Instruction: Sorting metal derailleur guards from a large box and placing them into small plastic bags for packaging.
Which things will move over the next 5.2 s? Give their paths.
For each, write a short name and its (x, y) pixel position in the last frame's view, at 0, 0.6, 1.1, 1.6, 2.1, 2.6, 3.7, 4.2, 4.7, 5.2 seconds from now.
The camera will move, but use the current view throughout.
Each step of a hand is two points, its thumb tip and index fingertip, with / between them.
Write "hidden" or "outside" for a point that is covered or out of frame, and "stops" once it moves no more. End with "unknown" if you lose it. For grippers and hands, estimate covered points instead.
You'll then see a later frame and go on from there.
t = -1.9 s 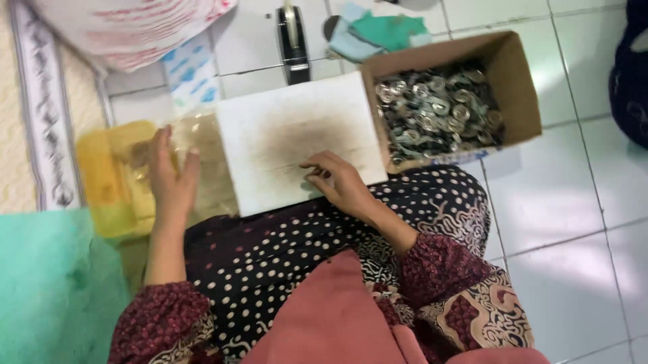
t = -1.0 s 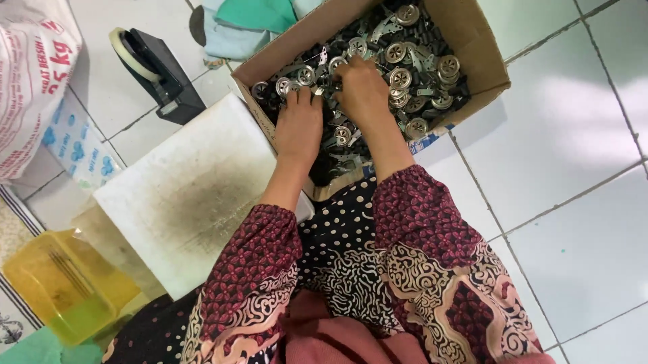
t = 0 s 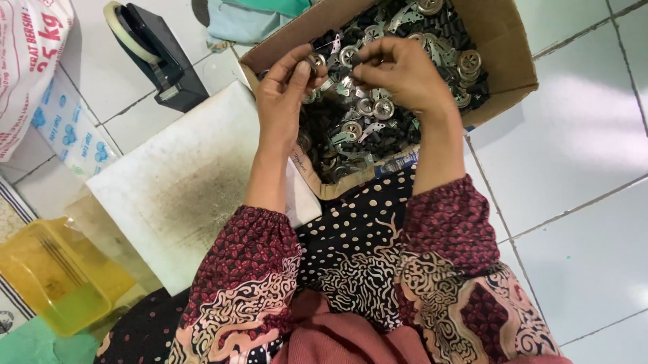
handful of small black rubber caps: (312, 64) (311, 57) (309, 73) (275, 65) (320, 85) hidden hidden (323, 97) (324, 102) hidden
small black rubber cap: hidden hidden hidden hidden hidden hidden (350, 84) (342, 75) (341, 71) hidden
left hand: (308, 67)/(309, 49) (306, 65)/(301, 51) (302, 70)/(306, 63) (264, 60)/(272, 54) (300, 73)/(316, 65) (344, 102)/(359, 103) (345, 94)/(342, 86) (341, 92)/(334, 74) (318, 90)/(331, 79) (322, 85)/(324, 73)
right hand: (357, 73)/(357, 63) (316, 64)/(319, 58) (313, 72)/(315, 78) (324, 81)/(328, 86) (333, 66)/(322, 59) (368, 155)/(390, 114) (352, 86)/(349, 74) (349, 79)/(346, 67) (349, 72)/(344, 55) (340, 98)/(338, 86)

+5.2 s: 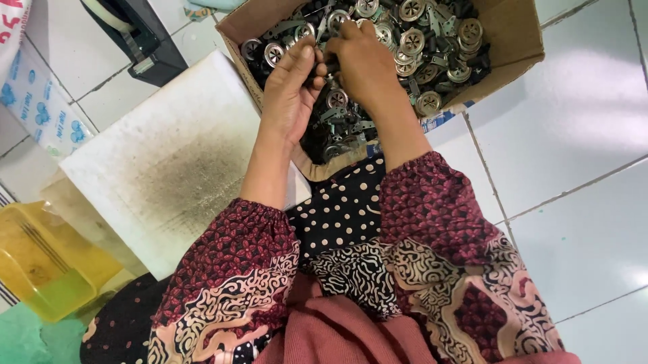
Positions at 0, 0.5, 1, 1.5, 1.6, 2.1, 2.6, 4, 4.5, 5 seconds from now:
handful of small black rubber caps: hidden hidden hidden hidden hidden (314, 71) (315, 73) (322, 78) (306, 56) (285, 50)
metal guard piece with round wheel: hidden (348, 42) (340, 55) (334, 51) (343, 45) (345, 41) hidden hidden hidden hidden
left hand: (312, 54)/(314, 41) (321, 58)/(322, 40) (333, 59)/(331, 51) (320, 52)/(325, 48) (319, 51)/(324, 49) (315, 50)/(316, 39) (317, 53)/(323, 39) (328, 51)/(332, 49) (310, 43)/(306, 40) (270, 29)/(286, 24)
right hand: (332, 71)/(331, 58) (360, 42)/(357, 37) (340, 46)/(340, 40) (341, 43)/(337, 39) (349, 34)/(344, 34) (353, 27)/(354, 7) (363, 81)/(362, 67) (335, 30)/(334, 24) unknown

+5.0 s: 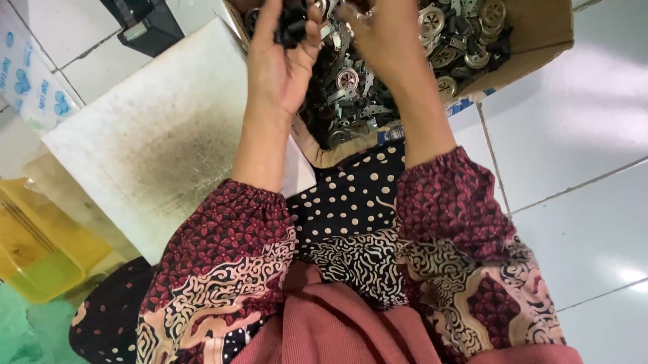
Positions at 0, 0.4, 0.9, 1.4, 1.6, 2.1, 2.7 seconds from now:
handful of small black rubber caps: (293, 27) (306, 36) (318, 44) (318, 43) (327, 51) (322, 53) (319, 52)
left hand: (277, 1)/outside (295, 10)/outside (312, 17)/(328, 1) (305, 13)/(333, 4) (314, 16)/(335, 16) (319, 19)/(336, 17) (313, 19)/(332, 15)
right hand: (333, 35)/(322, 15) (364, 51)/(353, 40) outside outside (353, 25)/(341, 3) (396, 23)/(387, 12) (377, 51)/(361, 46)

